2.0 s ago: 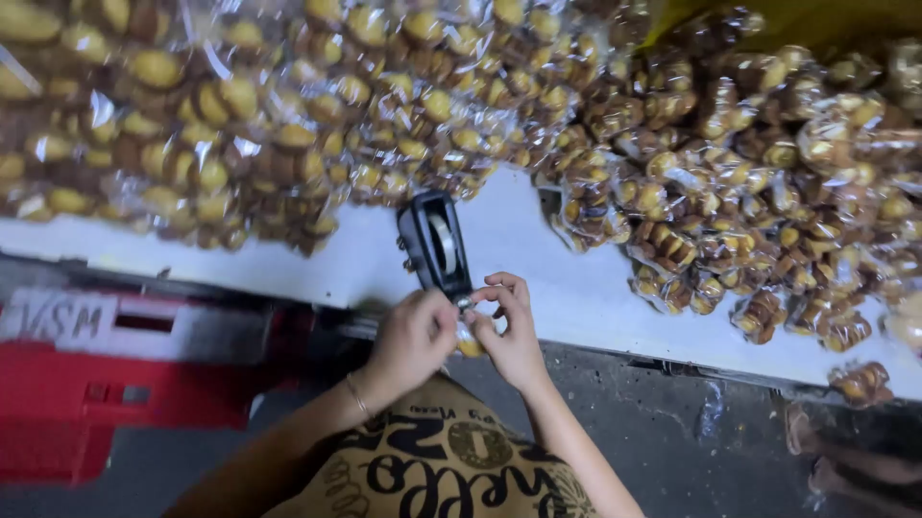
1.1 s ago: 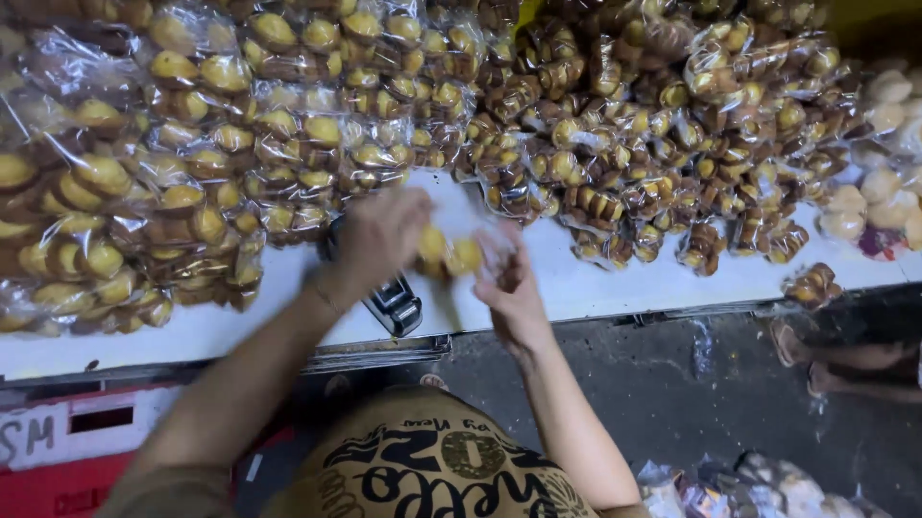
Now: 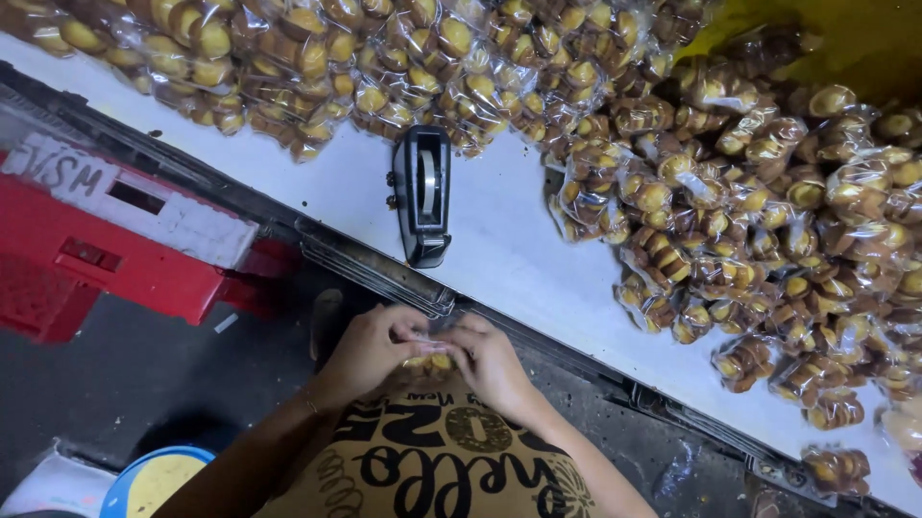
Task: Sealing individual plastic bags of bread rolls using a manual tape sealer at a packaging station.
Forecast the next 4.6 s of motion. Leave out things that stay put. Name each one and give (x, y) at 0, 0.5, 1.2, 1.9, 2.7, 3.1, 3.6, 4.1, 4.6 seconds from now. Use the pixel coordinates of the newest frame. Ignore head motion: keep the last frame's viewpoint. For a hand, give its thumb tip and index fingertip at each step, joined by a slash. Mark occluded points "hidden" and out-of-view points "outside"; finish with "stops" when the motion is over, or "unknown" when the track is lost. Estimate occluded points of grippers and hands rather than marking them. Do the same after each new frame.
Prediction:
clear bag of bread rolls: (429, 358) (406, 310) (415, 243) hidden hidden hidden hidden hidden hidden
clear bag of bread rolls: hidden hidden hidden hidden (470, 312) (440, 336) (421, 331) (392, 273) (416, 233)
left hand: (430, 351)/(431, 328) (398, 283)/(375, 292) (420, 236)/(402, 242) outside (480, 296)/(485, 280) (450, 307)/(450, 289) (422, 307)/(411, 309) (389, 253)/(375, 241) (441, 174)/(442, 166)
right hand: (440, 346)/(437, 346) (430, 221)/(441, 229) (432, 221)/(439, 215) (557, 259)/(611, 231) (487, 283)/(487, 274) (453, 317)/(463, 294) (426, 300)/(439, 316) (451, 255)/(453, 261) (383, 245)/(430, 221)

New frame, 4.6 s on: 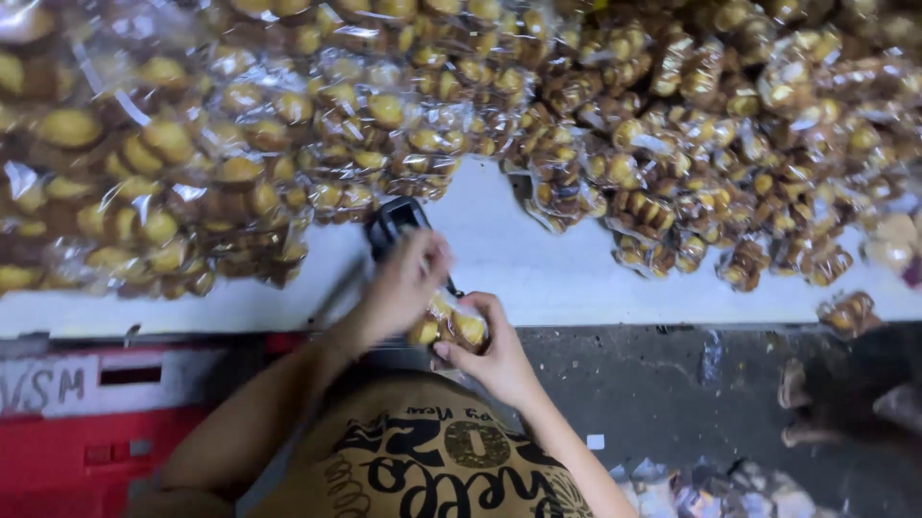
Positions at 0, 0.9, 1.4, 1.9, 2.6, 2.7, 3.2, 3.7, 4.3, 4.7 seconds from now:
clear bag of bread rolls: hidden (499, 367) (516, 400) (499, 409) (448, 353) (454, 346) (524, 309) hidden hidden hidden
clear bag of bread rolls: hidden hidden hidden hidden hidden hidden (425, 130) (512, 277) (520, 382) (496, 412)
left hand: (445, 259)/(442, 250) (506, 326)/(500, 339) (519, 382)/(514, 371) (490, 385)/(482, 397) (429, 332)/(415, 346) (432, 318)/(422, 333) (420, 133)/(389, 147) (507, 240)/(527, 225) (530, 370)/(528, 369) (498, 395)/(491, 389)
right hand: (431, 355)/(455, 307) (518, 368)/(513, 362) (516, 389)/(515, 360) (495, 389)/(503, 399) (465, 329)/(466, 337) (455, 330)/(456, 327) (532, 307)/(532, 294) (534, 268)/(530, 254) (505, 345)/(514, 318) (499, 402)/(498, 398)

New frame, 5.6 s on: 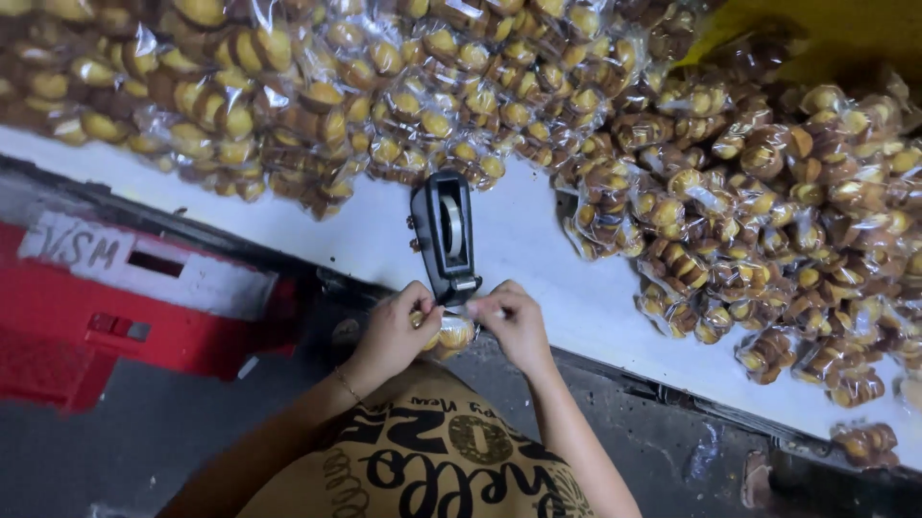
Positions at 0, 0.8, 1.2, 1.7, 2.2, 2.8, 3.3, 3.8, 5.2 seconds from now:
clear bag of bread rolls: (449, 334) (824, 143) hidden hidden hidden hidden hidden hidden hidden
clear bag of bread rolls: hidden (455, 123) (479, 304) (522, 386) (494, 410) (462, 366) (463, 319) (603, 242) hidden
clear bag of bread rolls: (401, 154) (401, 154) (401, 154) (401, 154) (401, 154) (401, 154) (401, 154) (407, 164) (501, 391)
left hand: (440, 312)/(423, 314) (447, 94)/(442, 91) (508, 250)/(512, 247) (517, 381)/(516, 371) (493, 400)/(483, 370) (450, 335)/(436, 339) (451, 287)/(445, 291) (381, 150)/(376, 133) (508, 351)/(509, 351)
right hand: (474, 309)/(477, 311) (676, 273)/(722, 269) (495, 303)/(499, 296) (536, 344)/(541, 302) (498, 399)/(493, 397) (456, 271)/(462, 275) (464, 297)/(462, 290) (654, 274)/(644, 252) (524, 365)/(525, 331)

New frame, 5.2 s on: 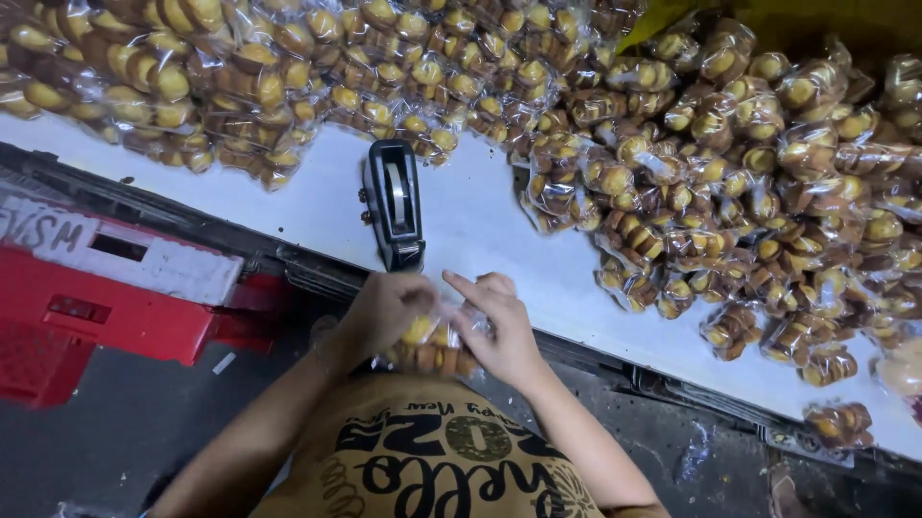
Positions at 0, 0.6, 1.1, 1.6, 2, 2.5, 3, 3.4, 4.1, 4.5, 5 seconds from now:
clear bag of bread rolls: (431, 345) (418, 353) (416, 325) (372, 323) (359, 288) (382, 258) (426, 289) (688, 182) hidden hidden hidden
clear bag of bread rolls: hidden hidden hidden hidden hidden hidden hidden (416, 132) (440, 335) (438, 342) (385, 324)
left hand: (437, 303)/(438, 304) (427, 310)/(431, 310) (411, 305)/(406, 310) (381, 302)/(372, 297) (358, 255)/(335, 255) (380, 214)/(365, 212) (434, 129)/(439, 126) (412, 128)/(395, 122) (462, 300)/(456, 300) (445, 329)/(440, 326) (385, 309)/(377, 307)
right hand: (449, 314)/(447, 277) (431, 347)/(422, 340) (430, 277)/(434, 272) (378, 278)/(381, 300) (394, 224)/(405, 237) (418, 230)/(406, 246) (427, 297)/(443, 264) (705, 252)/(741, 222) (451, 332)/(454, 323) (434, 316)/(443, 284) (393, 296)/(397, 309)

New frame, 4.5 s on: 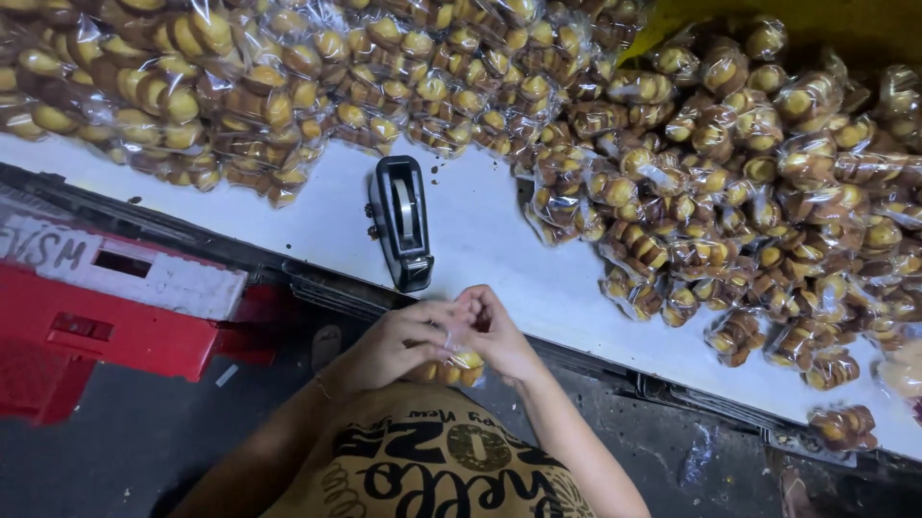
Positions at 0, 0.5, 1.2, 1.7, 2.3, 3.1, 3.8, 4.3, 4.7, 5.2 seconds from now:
clear bag of bread rolls: (451, 363) (396, 343) (367, 303) (398, 270) (510, 304) hidden hidden hidden hidden hidden
clear bag of bread rolls: hidden hidden hidden hidden hidden (461, 342) (420, 360) (391, 314) (382, 284) (433, 256)
left hand: (459, 350)/(454, 348) (395, 328)/(387, 325) (364, 275)/(346, 278) (402, 236)/(386, 242) unknown
right hand: (445, 335)/(453, 303) (404, 316)/(408, 329) (419, 266)/(428, 273) (411, 254)/(418, 256) (521, 308)/(543, 291) (470, 323)/(470, 319) (426, 345)/(419, 343) (408, 237)/(416, 240) (419, 271)/(423, 280) (422, 261)/(447, 248)

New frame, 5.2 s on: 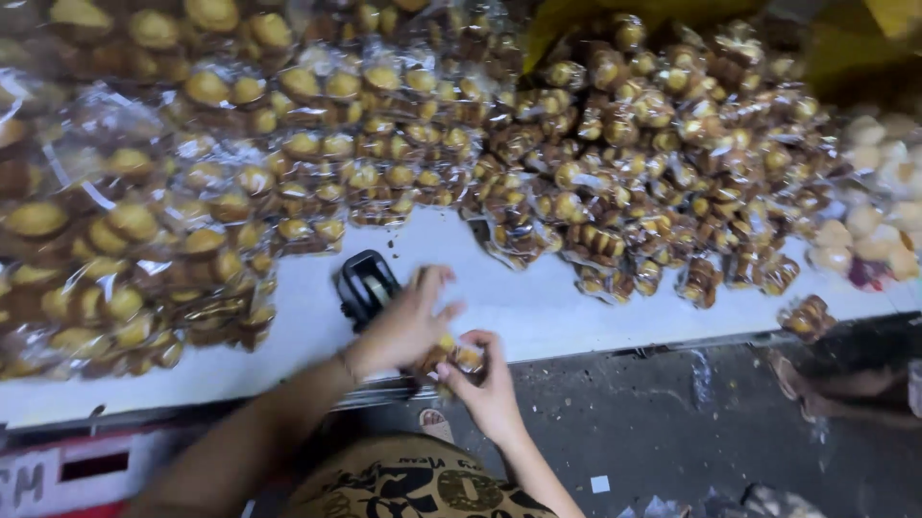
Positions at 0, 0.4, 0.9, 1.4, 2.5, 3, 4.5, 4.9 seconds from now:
clear bag of bread rolls: (451, 358) (727, 82) hidden hidden hidden hidden hidden hidden
clear bag of bread rolls: hidden (336, 79) (527, 346) (502, 429) (451, 440) (399, 412) hidden hidden
clear bag of bread rolls: hidden hidden hidden hidden hidden hidden (518, 64) (544, 351)
left hand: (451, 282)/(442, 268) (387, 64)/(369, 73) (519, 307)/(502, 304) (499, 393)/(491, 386) (434, 416)/(421, 429) (384, 389)/(368, 398) (519, 86)/(522, 90) (550, 288)/(545, 289)
right hand: (445, 369)/(459, 344) (633, 301)/(663, 277) (548, 315)/(541, 314) (516, 417)/(509, 413) (441, 402)/(460, 408) (394, 328)/(403, 336) (593, 297)/(596, 274) (551, 334)/(550, 330)

